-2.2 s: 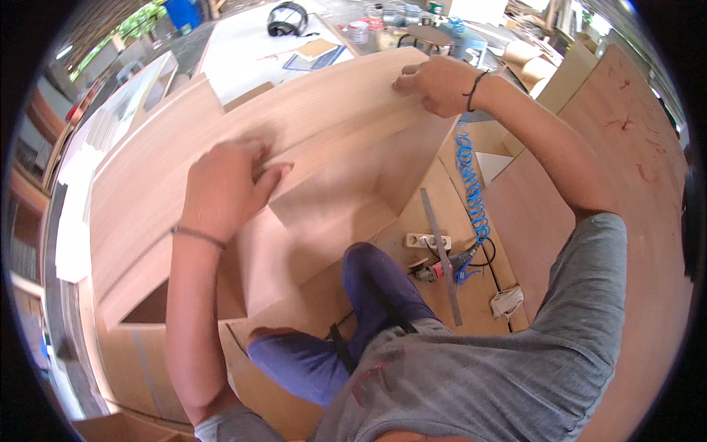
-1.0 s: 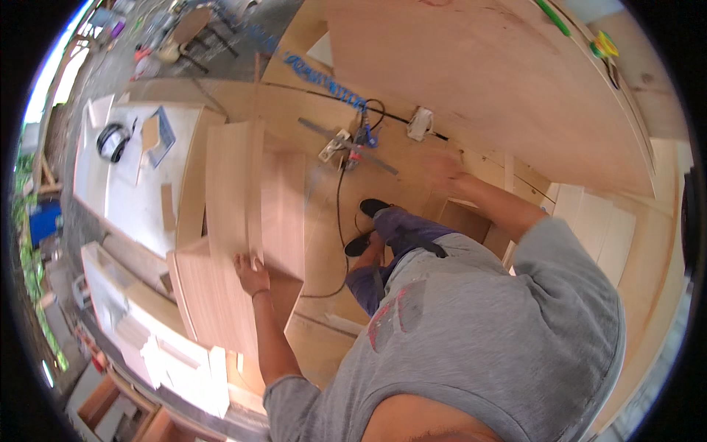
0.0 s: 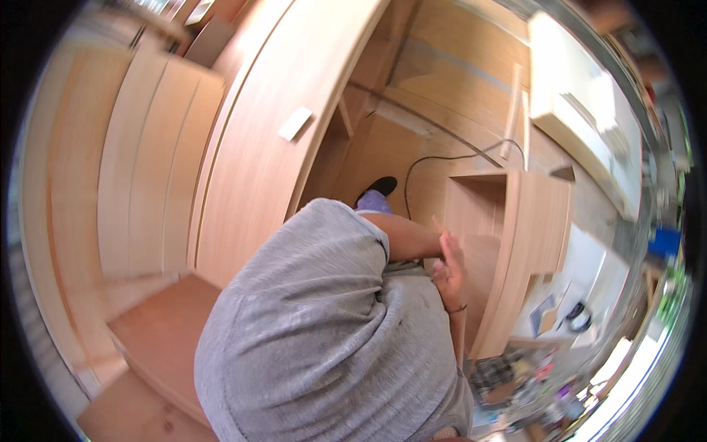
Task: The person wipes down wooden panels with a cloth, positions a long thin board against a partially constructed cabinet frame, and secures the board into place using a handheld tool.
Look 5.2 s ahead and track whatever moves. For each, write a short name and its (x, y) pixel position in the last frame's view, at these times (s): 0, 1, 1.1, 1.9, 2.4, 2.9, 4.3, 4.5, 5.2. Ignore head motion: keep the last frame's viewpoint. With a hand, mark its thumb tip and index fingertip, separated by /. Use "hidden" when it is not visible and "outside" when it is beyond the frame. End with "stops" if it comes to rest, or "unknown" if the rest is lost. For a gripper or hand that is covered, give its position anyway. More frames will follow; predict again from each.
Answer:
white sanding block: (295, 123) (295, 120) (290, 120) (519, 305) (464, 347) (471, 345) (522, 277) (530, 266) (514, 278)
left hand: (453, 276)/(461, 270) (297, 133)/(289, 110) (288, 126)/(281, 107) (511, 247)/(520, 244) (522, 234)/(535, 235) (519, 235)/(535, 237) (520, 238)/(535, 241) (521, 240)/(537, 242) (519, 218)/(530, 232)
right hand: (441, 259)/(448, 235) (436, 254)/(441, 253) (426, 258)/(429, 258) (484, 287)/(477, 291) (455, 345)/(443, 348) (463, 344)/(454, 349) (493, 248)/(482, 256) (500, 227)/(487, 235) (487, 265)/(474, 271)

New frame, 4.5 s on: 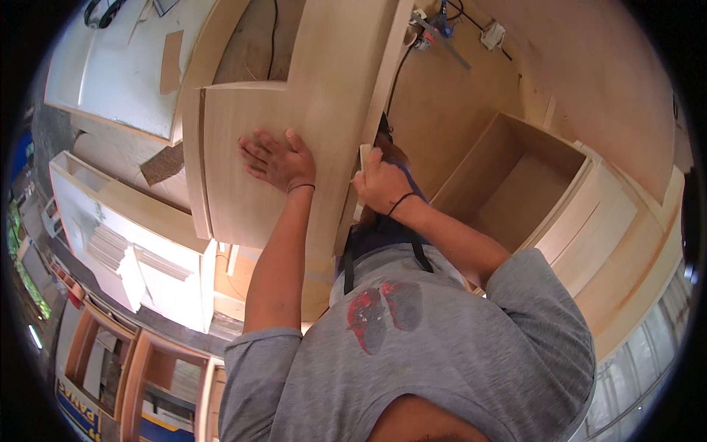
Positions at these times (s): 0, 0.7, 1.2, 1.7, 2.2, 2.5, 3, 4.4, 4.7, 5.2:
white sanding block: (366, 159) (383, 107) (368, 157) (339, 240) (356, 252) (346, 255) (348, 259) (360, 198) (358, 206) (349, 269)
left hand: (293, 130)/(256, 127) (303, 168)/(276, 145) (304, 163)/(277, 139) (300, 160)/(272, 137) (296, 158)/(268, 134) (298, 158)/(270, 134) stops
right hand: (361, 175)/(376, 156) (378, 104)/(394, 92) (363, 164)/(384, 151) (335, 255)/(347, 240) (360, 252)/(366, 235) (349, 251)/(359, 234) (349, 253)/(359, 238) (348, 212)/(361, 197) (347, 216)/(362, 202) (354, 266)/(360, 242)

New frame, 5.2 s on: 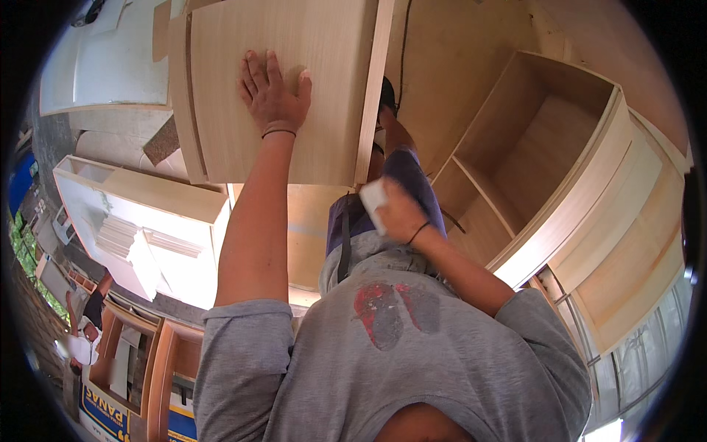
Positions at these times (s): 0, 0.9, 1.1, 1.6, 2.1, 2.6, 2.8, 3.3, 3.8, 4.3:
white sanding block: (376, 204) (396, 1) (394, 17) (382, 86) (359, 175) (433, 146) (452, 86) outside outside outside
left hand: (305, 73)/(272, 51) (303, 75)/(269, 52) (305, 77)/(270, 54) (304, 73)/(270, 50) (296, 68)/(262, 48) (292, 75)/(260, 55) (296, 45)/(266, 30) (317, 10)/outside (324, 9)/outside (326, 6)/outside
right hand: (382, 199)/(387, 170) (405, 0)/outside (402, 15)/(407, 3) (389, 89)/(395, 69) (364, 189)/(364, 170) (443, 134)/(444, 126) (463, 73)/(463, 65) outside unknown

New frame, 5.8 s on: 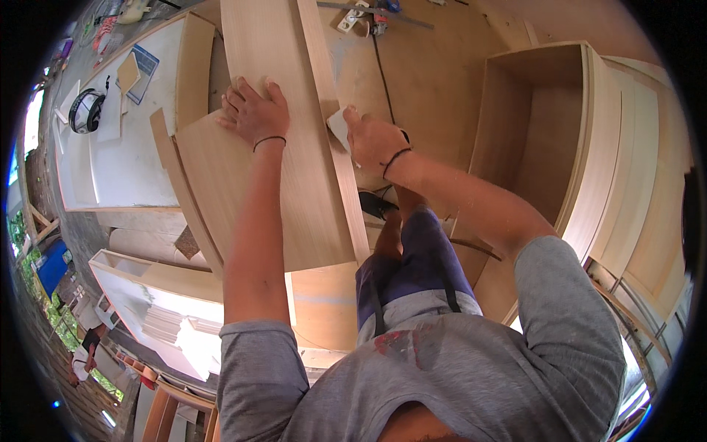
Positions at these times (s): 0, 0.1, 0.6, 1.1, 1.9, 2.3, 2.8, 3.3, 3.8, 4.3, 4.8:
white sanding block: (340, 128) (344, 150) (375, 301) (412, 274) (491, 237) (496, 235) (505, 192) (460, 148) (389, 140) (372, 109) (371, 119)
left hand: (270, 84)/(238, 79) (269, 82)/(238, 77) (256, 85)/(235, 83) (308, 147)/(300, 154) (306, 168)/(301, 174) (311, 166)/(305, 171) (313, 179)/(306, 176) (332, 178)/(325, 177) (349, 180)/(337, 175) (358, 190)/(351, 189) (360, 189)/(354, 187)
right hand: (353, 131)/(354, 115) (357, 157)/(357, 137) (388, 298)/(380, 283) (419, 269)/(417, 259) (495, 230)/(494, 220) (499, 228)/(498, 218) (506, 194)/(506, 189) (459, 152)/(451, 138) (386, 145)/(380, 134) (363, 107)/(366, 98) (361, 118)/(363, 111)

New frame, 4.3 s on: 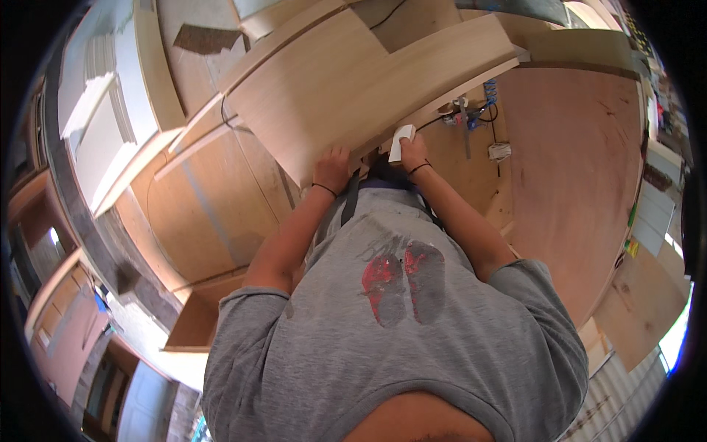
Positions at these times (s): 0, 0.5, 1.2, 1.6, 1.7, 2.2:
white sanding block: (401, 144) (395, 146) (369, 158) (380, 161) (386, 161) (349, 100)
left hand: (346, 160)/(344, 155) (349, 161)/(349, 157) (346, 170)/(347, 157) (316, 181)/(315, 178) (314, 181)/(313, 180) (314, 169)/(312, 166)
right hand: (401, 137)/(407, 136) (394, 139)/(397, 138) (369, 148)/(365, 154) (379, 153)/(373, 154) (384, 153)/(379, 151) (360, 116)/(359, 110)

